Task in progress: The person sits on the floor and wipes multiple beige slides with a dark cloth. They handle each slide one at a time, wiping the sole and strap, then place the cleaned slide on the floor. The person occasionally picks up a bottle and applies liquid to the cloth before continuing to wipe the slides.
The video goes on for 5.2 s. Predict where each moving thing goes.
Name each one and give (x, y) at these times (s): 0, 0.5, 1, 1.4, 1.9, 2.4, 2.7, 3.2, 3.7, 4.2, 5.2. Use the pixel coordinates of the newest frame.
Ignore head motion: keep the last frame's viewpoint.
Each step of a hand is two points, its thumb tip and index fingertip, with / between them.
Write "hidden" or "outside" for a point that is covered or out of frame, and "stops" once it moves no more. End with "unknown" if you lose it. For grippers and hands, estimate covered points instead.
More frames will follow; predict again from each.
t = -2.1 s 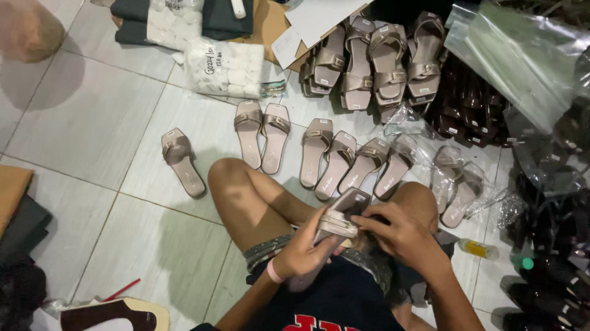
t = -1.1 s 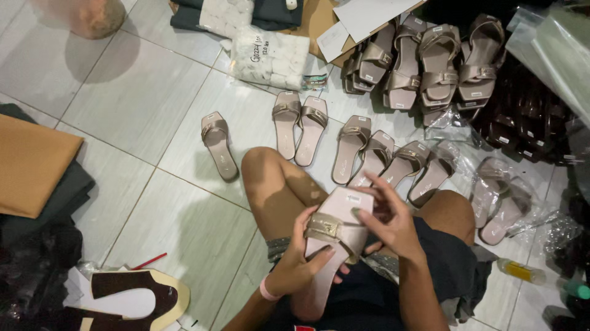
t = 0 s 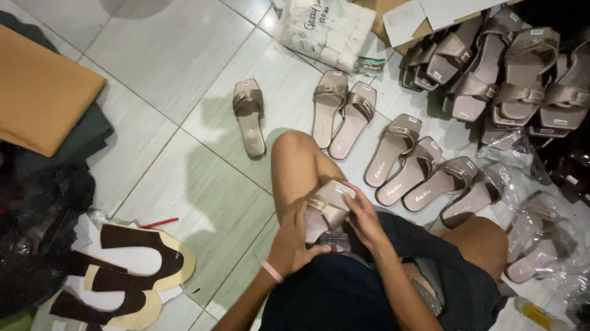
beige slide with gold buckle: (323, 216) (314, 203) (315, 203) (319, 210) (300, 193) (299, 190) (296, 191) (281, 187) (282, 126) (300, 118) (300, 118)
beige slide with gold buckle: (352, 120) (352, 122) (356, 138) (353, 136) (353, 136) (366, 139) (388, 145) (382, 169) (354, 134) (350, 131) (358, 128)
dark gray cloth: (442, 271) (442, 271) (442, 271) (442, 271) (442, 271) (442, 271) (442, 271) (442, 271) (442, 271) (442, 271) (450, 262)
left hand: (326, 248)/(301, 201) (317, 228)/(293, 199) (315, 228)/(293, 199) (320, 241)/(296, 203) (310, 222)/(280, 195) (309, 220)/(280, 196) (307, 212)/(274, 187) (273, 206)/(260, 171) (278, 133)/(266, 115) (277, 116)/(273, 107) (329, 132)/(330, 125)
right hand: (349, 197)/(345, 186) (334, 149)/(362, 141) (354, 165)/(360, 155) (446, 214)/(448, 205) (341, 166)/(367, 155) (347, 168)/(383, 152) (358, 171)/(405, 157) (395, 195)/(398, 160) (361, 148)/(369, 134) (333, 171)/(342, 152) (419, 198)/(442, 190)

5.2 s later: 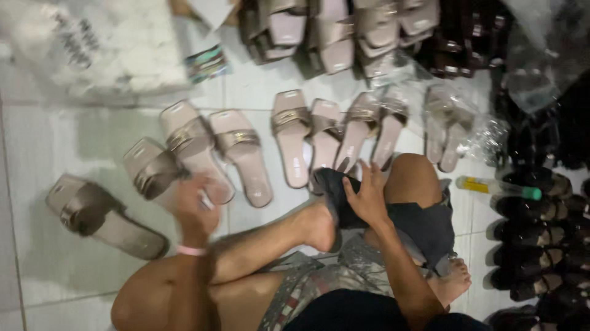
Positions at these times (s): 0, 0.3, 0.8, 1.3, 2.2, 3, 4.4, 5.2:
beige slide with gold buckle: (389, 131) (389, 131) (389, 131) (394, 131) (467, 228) (455, 259) (444, 252) (402, 230)
dark gray cloth: (401, 219) (408, 225) (405, 217) (414, 218) (424, 286) stops
left hand: (217, 185)/(212, 178) (343, 229)/(341, 206) (351, 263)/(348, 262) (361, 261)/(361, 254) (432, 324)/(414, 270) outside/(407, 297) (417, 326)/(402, 291) (380, 283)/(372, 256)
right hand: (347, 178)/(362, 159) (355, 215)/(348, 200) (415, 135)/(420, 122) (409, 125)/(417, 113) (509, 215)/(549, 184) (502, 240)/(540, 211) (483, 240)/(513, 220) (429, 217)/(444, 201)

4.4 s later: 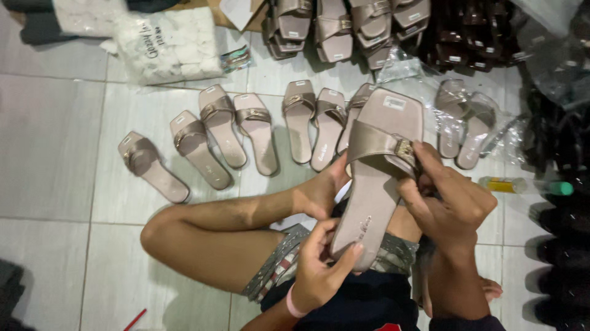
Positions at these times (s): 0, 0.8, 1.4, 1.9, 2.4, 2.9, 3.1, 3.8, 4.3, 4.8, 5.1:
beige slide with gold buckle: (222, 126) (222, 126) (222, 126) (222, 126) (209, 131) (253, 170) (256, 183) (302, 222) (302, 216) (245, 133) (224, 132)
beige slide with gold buckle: (376, 178) (365, 183) (368, 177) (383, 145) (377, 137) (372, 136) (371, 137) (388, 124) stops
left hand: (358, 248)/(353, 225) (348, 233)/(346, 212) (346, 235)/(343, 215) (289, 198)/(280, 184) (234, 146)/(197, 140) (274, 209)/(227, 184) (281, 226)/(231, 199) (305, 261)/(263, 226) (304, 264)/(262, 227) (349, 160)/(357, 168) (245, 151)/(209, 144)
right hand: (412, 171)/(423, 144) (392, 174)/(401, 156) (399, 170)/(409, 147) (406, 141)/(410, 128) (394, 131)/(399, 121) (390, 130)/(393, 120) (386, 129)/(389, 120) (341, 182)/(341, 148) (333, 175)/(334, 151) (451, 164)/(454, 158) (448, 146)/(472, 136)

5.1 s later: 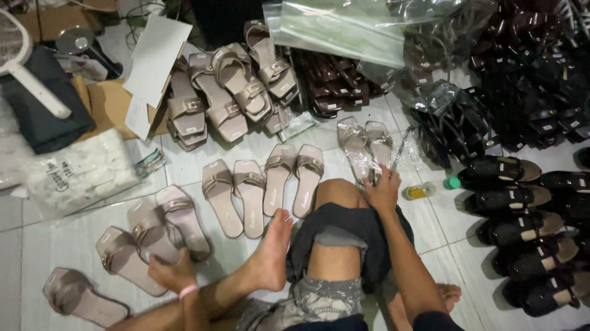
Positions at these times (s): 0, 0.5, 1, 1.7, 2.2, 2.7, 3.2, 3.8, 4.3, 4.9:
beige slide with gold buckle: (155, 235) (138, 234) stops
beige slide with gold buckle: (242, 85) (242, 85) (242, 85) (242, 85) (242, 85) (242, 85) (230, 96) (295, 251) (297, 238) (243, 218)
beige slide with gold buckle: (238, 76) (238, 76) (238, 76) (238, 76) (238, 76) (238, 76) (225, 88) (290, 242) (286, 265) (286, 268)
dark gray cloth: (346, 230) (346, 230) (346, 230) (353, 238) (346, 235) (341, 224) (366, 223) (374, 238) (369, 254) (370, 252)
left hand: (184, 245)/(146, 250) (161, 239)/(132, 244) (199, 229)/(159, 222) (307, 250)/(303, 234) (280, 255)/(285, 222) (277, 117)/(248, 98) (251, 113)/(219, 104) (290, 249)/(273, 238) (285, 233)/(286, 214) (236, 221)/(227, 212)
right hand: (363, 179)/(379, 165) (358, 159)/(363, 136) (355, 150)/(357, 135) (326, 239)/(317, 227) (298, 256)/(294, 231) (364, 223)/(347, 217) (415, 218)/(393, 210) (406, 252)/(404, 235) (389, 244)/(369, 234) (390, 250)/(402, 252)

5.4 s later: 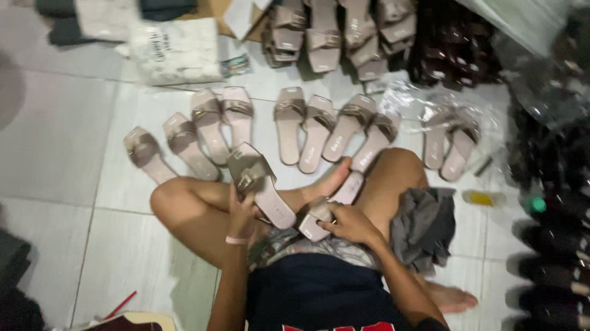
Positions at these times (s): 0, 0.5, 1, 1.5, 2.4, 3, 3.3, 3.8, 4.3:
beige slide with gold buckle: (261, 186) (237, 199) (301, 207) (365, 222) (318, 185) (322, 197) (347, 206) (353, 205) (364, 188)
beige slide with gold buckle: (332, 206) (286, 228) (312, 230) stops
dark gray cloth: (424, 228) (424, 228) (423, 230) (425, 237) (419, 248) (487, 254) (472, 239) (462, 237) (478, 239)
clear bottle of yellow liquid with green cap: (502, 200) (502, 200) (502, 200) (502, 200) (502, 200) (502, 200) (502, 200) (519, 210) (583, 241)
left hand: (255, 192)/(246, 175) (236, 212)/(219, 196) (289, 211)/(293, 183) (360, 215)/(371, 199) (312, 170)/(315, 155) (316, 183)/(316, 171) (341, 188)/(345, 175) (344, 189)/(351, 172) (360, 186)/(358, 154)
right hand: (317, 223)/(323, 213) (316, 210)/(315, 199) (434, 220)/(438, 216) (439, 236)/(424, 229) (450, 245)/(452, 246) (526, 238)/(547, 245) (529, 211)/(560, 223) (530, 206)/(546, 218) outside/(571, 219)

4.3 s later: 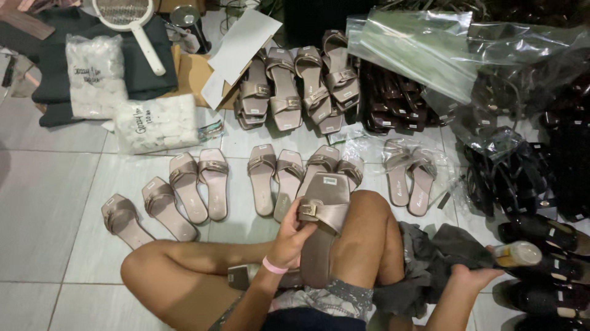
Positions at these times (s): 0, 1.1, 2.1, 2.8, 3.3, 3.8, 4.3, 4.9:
beige slide with gold buckle: (320, 227) (322, 248) (322, 253) (320, 267) (315, 278) (307, 285) (311, 281) (316, 260)
dark gray cloth: (433, 267) (437, 260) (385, 253) (382, 252) (381, 252) (370, 244) (376, 243) (379, 252)
clear bottle of yellow liquid with green cap: (512, 255) (464, 225) (451, 208) stops
left hand: (316, 226)/(311, 198) (314, 235)/(316, 209) (319, 243)/(320, 208) (317, 257)/(318, 226) (318, 270)/(317, 236) (320, 275)/(319, 240) (315, 268)/(320, 238) (292, 232)/(329, 245)
right hand: (527, 258)/(500, 236) (478, 214)/(499, 218) (350, 273)/(362, 266) (371, 279)/(377, 266) (389, 291)/(394, 283) (362, 270)/(365, 267) (372, 256)/(368, 242) (346, 267)/(351, 261)

